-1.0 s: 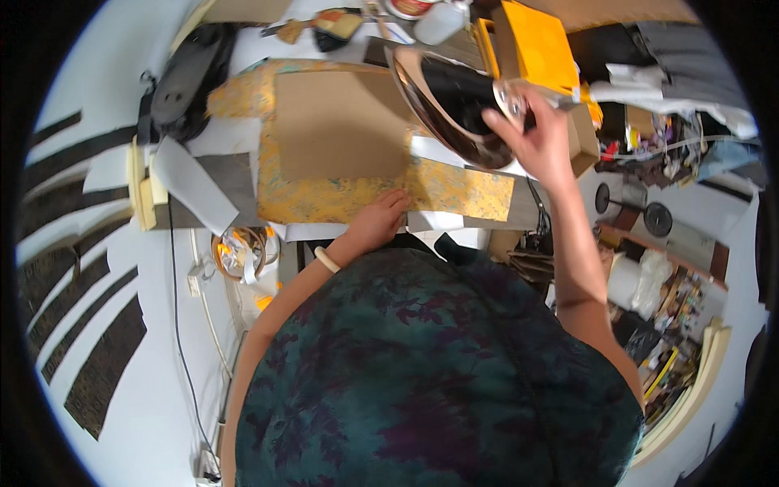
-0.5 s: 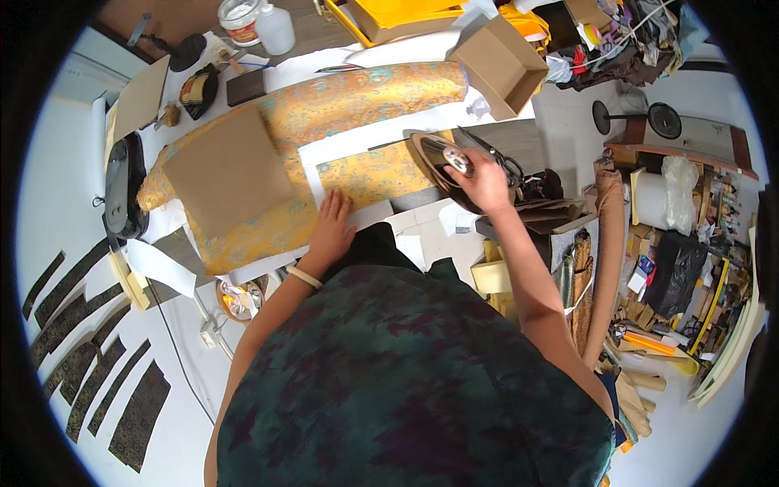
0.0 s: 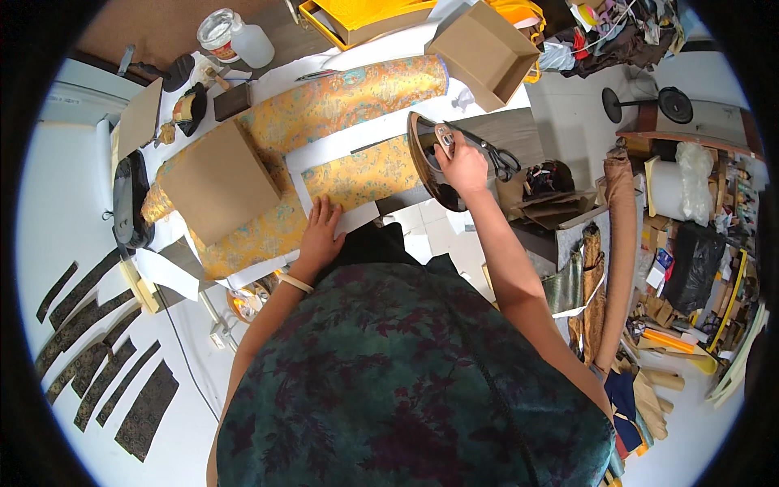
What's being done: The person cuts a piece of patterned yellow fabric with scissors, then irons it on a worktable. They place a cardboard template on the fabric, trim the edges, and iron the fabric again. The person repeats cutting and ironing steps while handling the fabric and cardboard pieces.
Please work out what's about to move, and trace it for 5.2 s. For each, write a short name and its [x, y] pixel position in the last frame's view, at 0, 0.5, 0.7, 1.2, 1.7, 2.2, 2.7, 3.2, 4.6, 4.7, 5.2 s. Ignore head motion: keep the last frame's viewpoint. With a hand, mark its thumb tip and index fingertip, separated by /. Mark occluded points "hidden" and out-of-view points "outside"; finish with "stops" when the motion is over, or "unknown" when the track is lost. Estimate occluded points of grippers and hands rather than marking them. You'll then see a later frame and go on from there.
black and bronze clothes iron: [439, 158] [446, 154] [446, 153] [443, 155] [414, 156] [409, 150] [424, 174] [384, 177] [322, 203] stops
left hand: [342, 234]/[339, 205] [337, 234]/[338, 205] [335, 233]/[335, 204] [333, 234]/[334, 205] [332, 235]/[333, 206] [332, 234]/[335, 206] [332, 234]/[334, 207] [333, 234]/[334, 206] [304, 227]/[305, 218] stops
right hand: [437, 148]/[452, 143] [444, 141]/[461, 140] [444, 141]/[461, 139] [440, 143]/[456, 134] [409, 169]/[405, 144] [405, 165]/[410, 144] [421, 190]/[426, 169] [379, 173]/[392, 155] [317, 207]/[330, 175] stops

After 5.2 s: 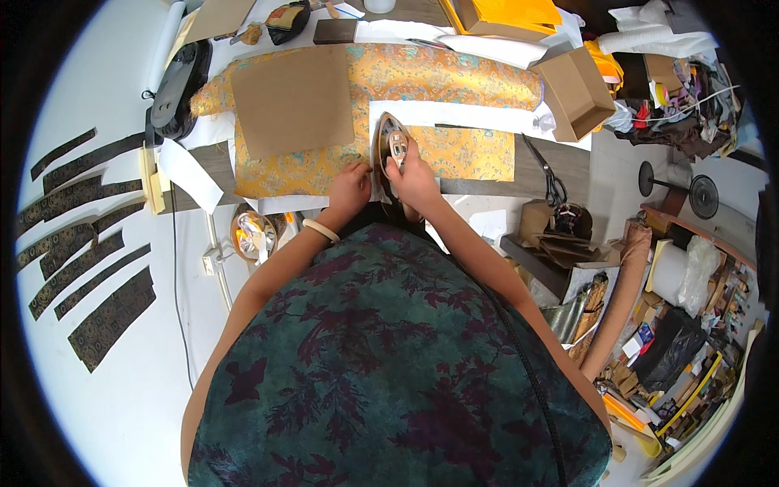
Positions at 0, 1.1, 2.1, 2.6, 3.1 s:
black and bronze clothes iron: [393, 159] [427, 145] [426, 168] [465, 156] [464, 151]
left hand: [365, 178]/[370, 172] [379, 200]/[393, 180] [367, 170]/[369, 163] [388, 168]/[383, 170] [390, 167]/[384, 175]
right hand: [387, 161]/[412, 137] [416, 153]/[435, 137] [419, 184]/[434, 167] [458, 168]/[475, 154] [460, 162]/[474, 149]

